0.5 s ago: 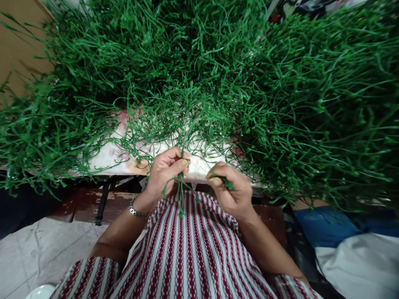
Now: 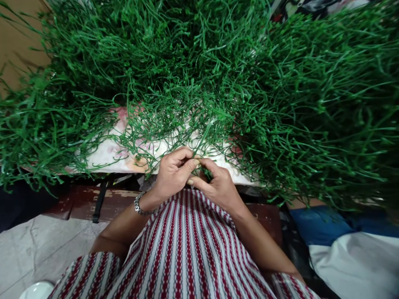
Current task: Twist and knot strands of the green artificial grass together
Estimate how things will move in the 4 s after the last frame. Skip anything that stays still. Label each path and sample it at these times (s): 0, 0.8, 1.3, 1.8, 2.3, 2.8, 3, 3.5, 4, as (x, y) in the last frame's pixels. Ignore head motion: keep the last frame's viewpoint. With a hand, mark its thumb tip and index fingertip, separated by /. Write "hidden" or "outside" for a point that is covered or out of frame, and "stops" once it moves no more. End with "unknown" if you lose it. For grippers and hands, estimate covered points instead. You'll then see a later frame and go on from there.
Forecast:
thin green grass strand: (192, 164) (189, 156) (180, 174) hidden hidden hidden hidden hidden hidden
small bunch of green grass tips: (205, 173) (261, 194) (264, 151) (220, 154) (216, 191) (252, 208) outside hidden hidden
branched green grass sprig: hidden hidden hidden (200, 146) (194, 174) (190, 168) (194, 177) (194, 170) (194, 177)
left hand: (197, 160)/(192, 165) (184, 167)/(177, 179) (167, 180)/(159, 190) (157, 185)/(165, 180) (178, 176)/(184, 169) (191, 156)/(189, 160) (190, 162)/(189, 164) (193, 159)/(196, 162) (196, 163)/(198, 166)
right hand: (188, 177)/(193, 167) (238, 187)/(235, 186) (245, 145)/(241, 146) (208, 150)/(210, 151) (204, 180)/(204, 180) (228, 192)/(222, 184) outside (397, 96)/outside unknown

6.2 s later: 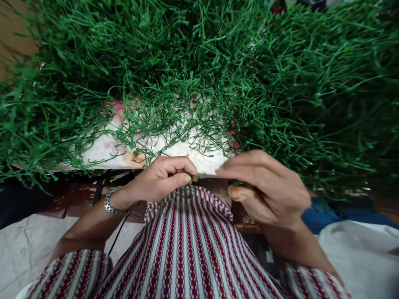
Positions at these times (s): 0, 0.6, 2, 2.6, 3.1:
branched green grass sprig: (186, 188) (188, 184) (187, 205) (181, 180) (185, 177)
small bunch of green grass tips: hidden (203, 181) (201, 202) (211, 166) (199, 167)
left hand: (191, 179)/(193, 185) (188, 179)/(189, 179) (190, 201)/(179, 206) (189, 167)/(180, 176) (190, 156)/(186, 164)
right hand: (221, 195)/(214, 174) (194, 187)/(194, 182) (194, 209)/(213, 206) (205, 170)/(204, 175) (187, 168)/(193, 174)

